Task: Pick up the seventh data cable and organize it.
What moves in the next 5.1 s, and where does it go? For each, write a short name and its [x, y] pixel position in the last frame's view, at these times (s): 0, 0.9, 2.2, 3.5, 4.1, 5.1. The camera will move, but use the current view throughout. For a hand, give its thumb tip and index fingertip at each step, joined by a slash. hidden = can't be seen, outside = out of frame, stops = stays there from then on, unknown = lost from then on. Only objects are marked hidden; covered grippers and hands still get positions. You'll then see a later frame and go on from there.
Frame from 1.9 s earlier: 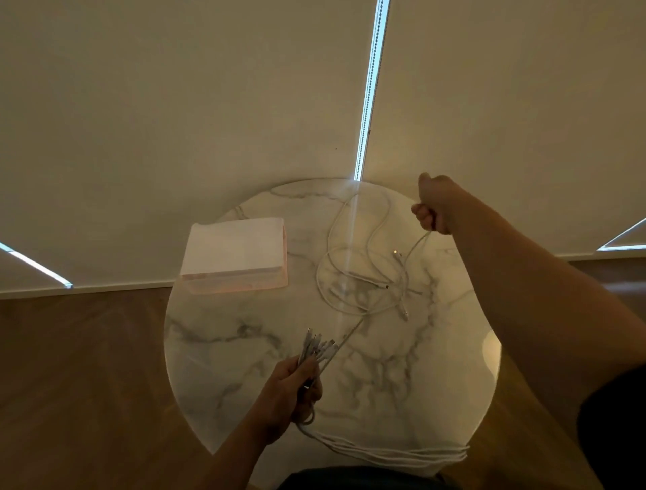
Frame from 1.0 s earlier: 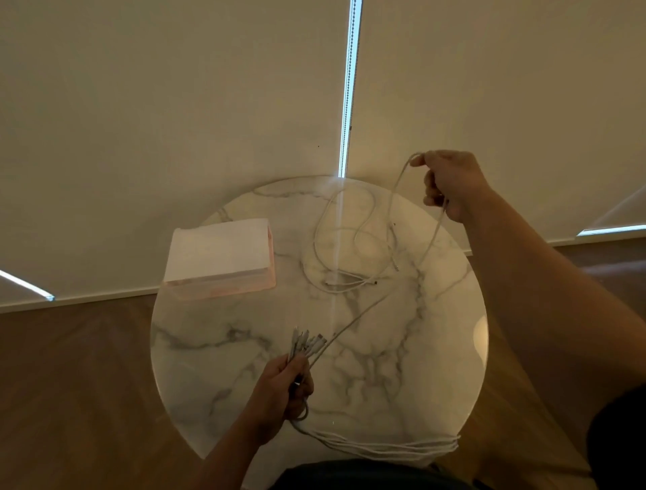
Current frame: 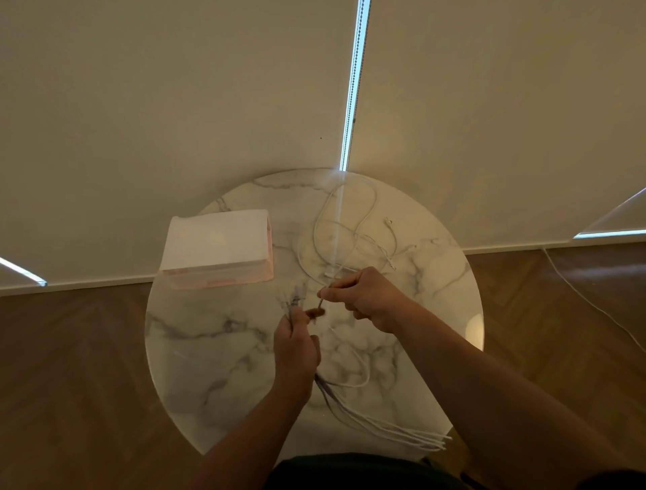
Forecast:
bundle of white data cables: [341, 408] [318, 434] [306, 356] [308, 312] [283, 327] [313, 312]
white data cable: [322, 301] [351, 299] [382, 336] hidden hidden hidden
left hand: [294, 306]/[317, 315] [273, 350]/[278, 373] [195, 260]/[207, 278] [199, 238]/[204, 254] [206, 307]/[202, 328] [257, 287]/[264, 306]
right hand: [321, 297]/[326, 298] [416, 194]/[403, 198] [323, 376]/[351, 390] [354, 349]/[385, 368] [375, 346]/[379, 361] [385, 276]/[383, 281]

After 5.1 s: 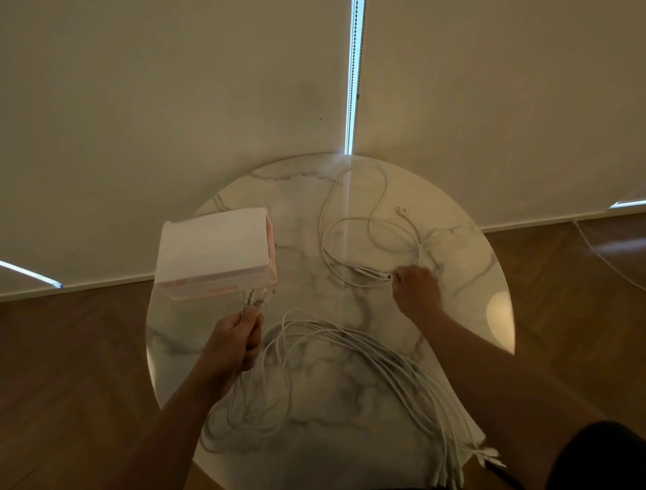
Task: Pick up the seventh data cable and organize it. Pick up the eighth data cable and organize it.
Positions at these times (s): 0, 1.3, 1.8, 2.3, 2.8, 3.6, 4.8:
bundle of white data cables: [318, 330] [309, 346] [306, 350] [304, 353] [287, 386] [302, 339] [305, 350]
white data cable: [323, 217] [388, 239] [322, 272] [332, 267] [327, 295] [342, 306] [320, 241]
left hand: [253, 306]/[262, 327] [243, 303]/[244, 333] [276, 291]/[298, 310] [286, 293]/[297, 313] [286, 297]/[303, 317] [147, 273]/[163, 300] [187, 264]/[190, 292]
right hand: [400, 277]/[398, 282] [414, 159]/[420, 178] [295, 297]/[297, 293] [294, 300]/[308, 303] [299, 328]/[300, 343] [406, 298]/[417, 303] [386, 293]/[402, 318]

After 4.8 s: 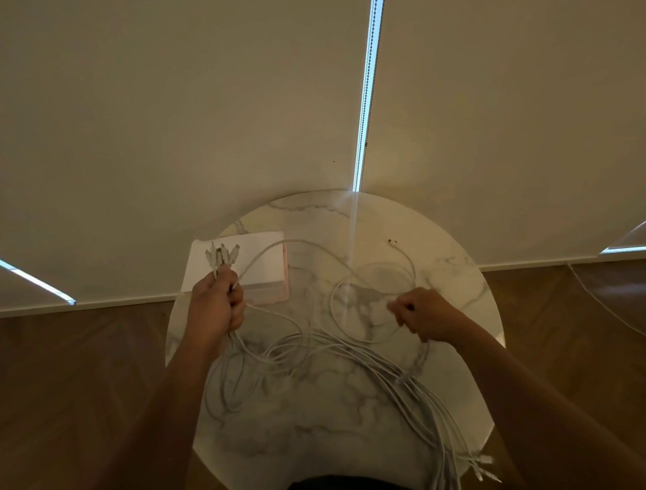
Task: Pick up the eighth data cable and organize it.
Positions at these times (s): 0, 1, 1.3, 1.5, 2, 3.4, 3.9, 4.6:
bundle of white data cables: [318, 343] [269, 345] [274, 347] [261, 337] [283, 340] [279, 363] [299, 351] [317, 322]
left hand: [227, 266]/[229, 287] [215, 225]/[222, 247] [168, 222]/[174, 244] [202, 211]/[210, 238] [83, 195]/[85, 204] [228, 202]/[227, 230] [271, 274]/[267, 294] [243, 253]/[246, 279]
right hand: [388, 304]/[402, 326] [249, 357]/[266, 376] [278, 362]/[275, 338] [255, 343]/[246, 287] [299, 363]/[318, 378] [274, 383]/[304, 402] [320, 343]/[328, 367] [337, 356]/[362, 370]

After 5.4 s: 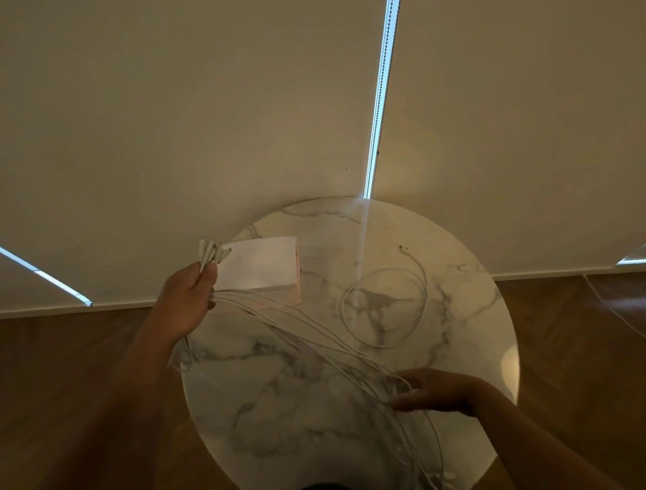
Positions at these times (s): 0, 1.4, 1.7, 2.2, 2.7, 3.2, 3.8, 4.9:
bundle of white data cables: [308, 341] [323, 340] [309, 336] [294, 319] [284, 312] [285, 321] [287, 324] [246, 342]
white data cable: hidden [380, 376] [375, 325] [397, 322] [392, 312] [398, 307] hidden hidden
left hand: [212, 261]/[215, 285] [209, 255]/[207, 280] [188, 247]/[188, 275] [126, 229]/[140, 250] [95, 220]/[107, 253] [118, 223]/[121, 250] [134, 215]/[148, 252] [153, 175]/[160, 199]
right hand: [390, 411]/[383, 386] [405, 362]/[411, 376] [450, 317]/[449, 328] [458, 326]/[462, 335] [463, 297]/[467, 320] [462, 302]/[465, 328] [451, 385]/[457, 345] [234, 357]/[245, 365]

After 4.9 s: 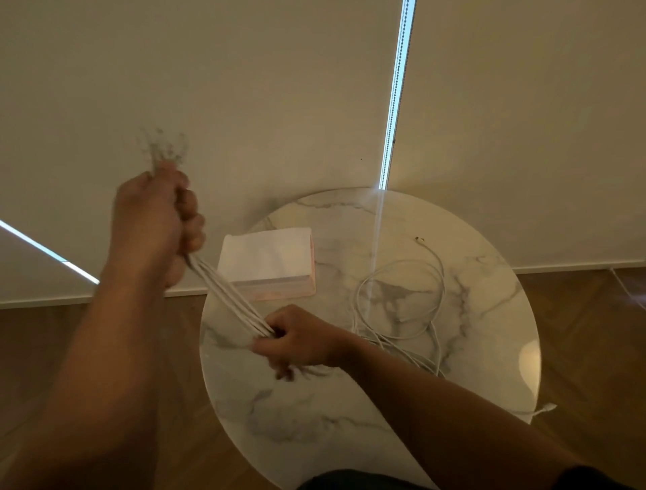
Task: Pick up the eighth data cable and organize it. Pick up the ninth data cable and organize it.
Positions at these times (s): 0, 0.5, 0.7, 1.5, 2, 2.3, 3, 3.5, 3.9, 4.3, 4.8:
bundle of white data cables: [264, 329] [292, 324] [298, 346] [342, 359] [289, 320] [311, 337] [326, 327] [339, 311] [331, 320] [339, 381] [369, 388]
left hand: [173, 164]/[180, 187] [92, 217]/[105, 250] [205, 236]/[205, 257] [271, 235]/[273, 263] [249, 201]/[252, 227] [170, 208]/[167, 239] [297, 269]/[292, 282] [297, 263]/[298, 270] [245, 273]/[236, 285] [294, 329]/[286, 343] [307, 308]/[301, 327]
right hand: [252, 344]/[263, 352] [365, 346]/[380, 354] [363, 332]/[370, 350] [376, 354]/[376, 326] [271, 332]/[294, 350] [350, 357]/[368, 359] [337, 331]/[343, 346] [352, 333]/[376, 345] [411, 372]/[430, 373] [443, 452]/[454, 421] [432, 309]/[445, 315]

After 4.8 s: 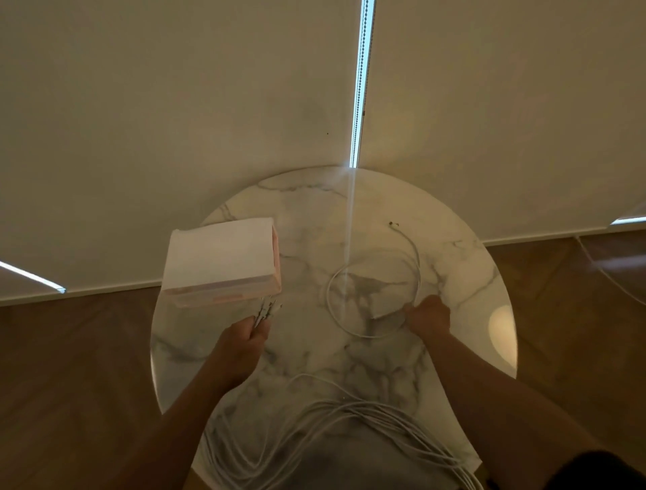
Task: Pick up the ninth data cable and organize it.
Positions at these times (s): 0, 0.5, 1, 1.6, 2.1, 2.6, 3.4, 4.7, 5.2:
bundle of white data cables: [338, 408] [339, 407] [340, 405] [340, 405] [321, 423] [290, 449] [278, 473] [283, 459] [275, 416]
white data cable: [328, 291] [328, 291] [332, 292] [327, 283] [327, 311] [325, 357] [331, 345] [385, 389] [405, 391]
left hand: [266, 320]/[259, 344] [272, 313]/[271, 337] [271, 318]/[269, 341] [278, 318]/[277, 338] [273, 321]/[271, 345] [252, 301]/[270, 325] [265, 307]/[267, 332] [249, 251]/[247, 280] [205, 230]/[204, 247]
right hand: [407, 304]/[421, 308] [408, 293]/[412, 302] [409, 270]/[419, 277] [428, 245]/[427, 244] [412, 233]/[414, 231] [307, 342]/[299, 338] [286, 379]/[276, 381] [273, 369]/[288, 300] [253, 376]/[273, 391]

